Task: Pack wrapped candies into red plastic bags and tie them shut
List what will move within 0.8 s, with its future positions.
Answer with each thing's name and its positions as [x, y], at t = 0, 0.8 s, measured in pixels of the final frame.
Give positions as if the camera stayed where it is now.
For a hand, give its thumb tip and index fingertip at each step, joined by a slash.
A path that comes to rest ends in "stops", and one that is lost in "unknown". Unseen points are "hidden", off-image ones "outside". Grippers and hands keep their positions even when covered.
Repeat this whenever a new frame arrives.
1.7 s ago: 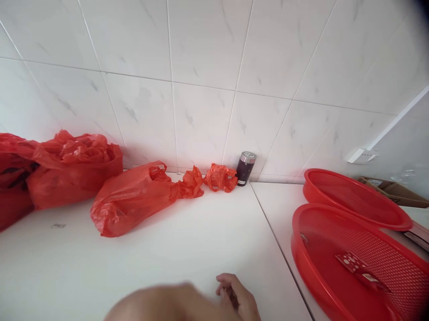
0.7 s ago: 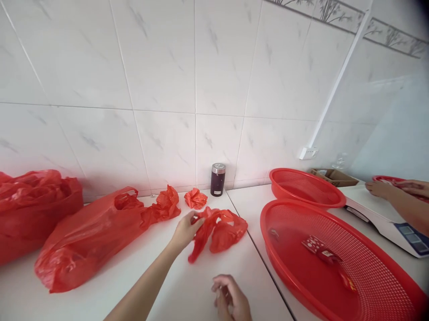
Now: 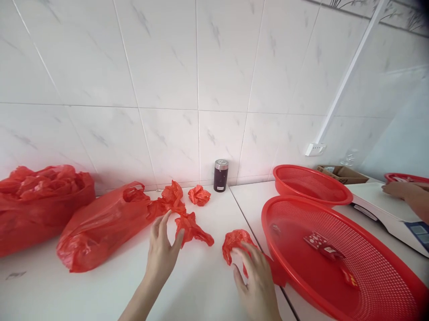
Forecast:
red plastic bag: [239, 247] [217, 298]
left hand: [183, 230]/[174, 215] [161, 269]/[164, 271]
right hand: [237, 266]/[233, 254] [243, 260]/[239, 262]

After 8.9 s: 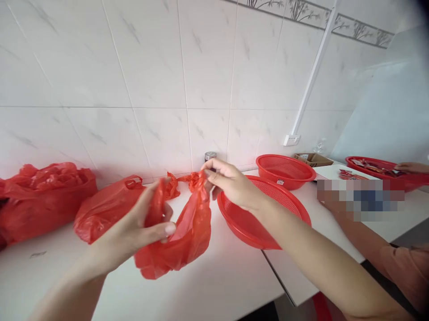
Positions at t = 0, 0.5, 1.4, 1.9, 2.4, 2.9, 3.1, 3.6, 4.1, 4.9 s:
red plastic bag: [177, 236] [176, 240] [178, 237] [175, 266] [176, 254] [185, 242] [188, 236] [187, 242] [182, 241] [185, 241]
left hand: [173, 221]/[167, 181] [185, 204]/[190, 217] [167, 234]/[179, 233] [158, 245]/[169, 253] [157, 247]/[164, 239] [166, 230]/[172, 228] [169, 225]/[173, 225] [178, 240]/[178, 225] [161, 231]/[167, 230] [163, 234]/[166, 233]
right hand: [202, 172]/[202, 180] [175, 193]/[176, 191] [188, 206]/[179, 206] [189, 220]/[192, 226] [188, 230]/[190, 233] [203, 219]/[203, 220] [203, 217]/[204, 217] [197, 224]/[202, 221] [202, 217]/[207, 220] [210, 221]/[205, 218]

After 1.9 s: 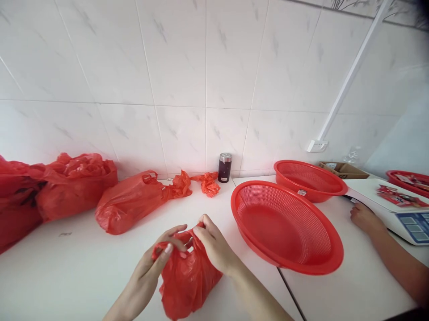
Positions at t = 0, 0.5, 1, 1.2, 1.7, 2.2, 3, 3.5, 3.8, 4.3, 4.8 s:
red plastic bag: [188, 276] [186, 258] [196, 245] [198, 238] [198, 245] [192, 244] [195, 244] [187, 242] [194, 243] [65, 277] [34, 273]
left hand: [169, 246]/[179, 256] [167, 245]/[175, 238] [177, 229]/[182, 227] [180, 223]/[183, 224] [188, 240]/[188, 225] [172, 229]/[178, 228] [173, 232]/[176, 230] [147, 226]/[146, 224] [189, 228]/[188, 222] [84, 246]/[65, 255] unknown
right hand: [201, 223]/[204, 230] [199, 233]/[201, 235] [214, 221]/[214, 223] [214, 219]/[215, 219] [208, 227]/[213, 224] [214, 220]/[218, 224] [221, 225]/[215, 221] [224, 218]/[219, 216] [223, 217]/[220, 216] [213, 220]/[214, 223] [214, 221]/[214, 223]

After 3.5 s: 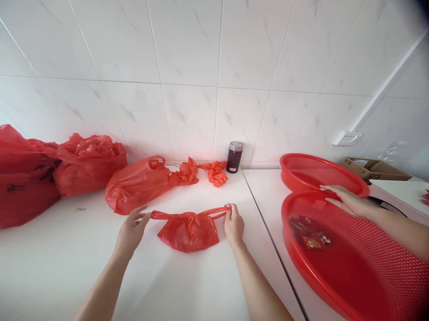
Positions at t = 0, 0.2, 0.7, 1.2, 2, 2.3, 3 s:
red plastic bag: [190, 231] [195, 234] [63, 257] [31, 252] stops
red plastic bag: [217, 177] [217, 177] [217, 177] [217, 177] [208, 207] [206, 223] [204, 235]
left hand: [151, 211]/[150, 208] [193, 217]/[192, 211] [88, 225]/[71, 232] unknown
right hand: [230, 210]/[224, 207] [229, 209]/[225, 207] [218, 211]/[219, 213] [219, 212]/[218, 214] [221, 207]/[222, 202] [213, 220]/[212, 212] [221, 213]/[218, 215]

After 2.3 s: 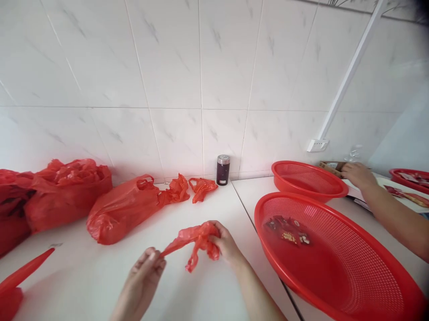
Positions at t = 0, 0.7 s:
red plastic bag: [200, 241] [198, 255]
left hand: [158, 253]/[157, 256] [173, 253]/[178, 246]
right hand: [206, 237]/[205, 228] [214, 229]/[211, 231]

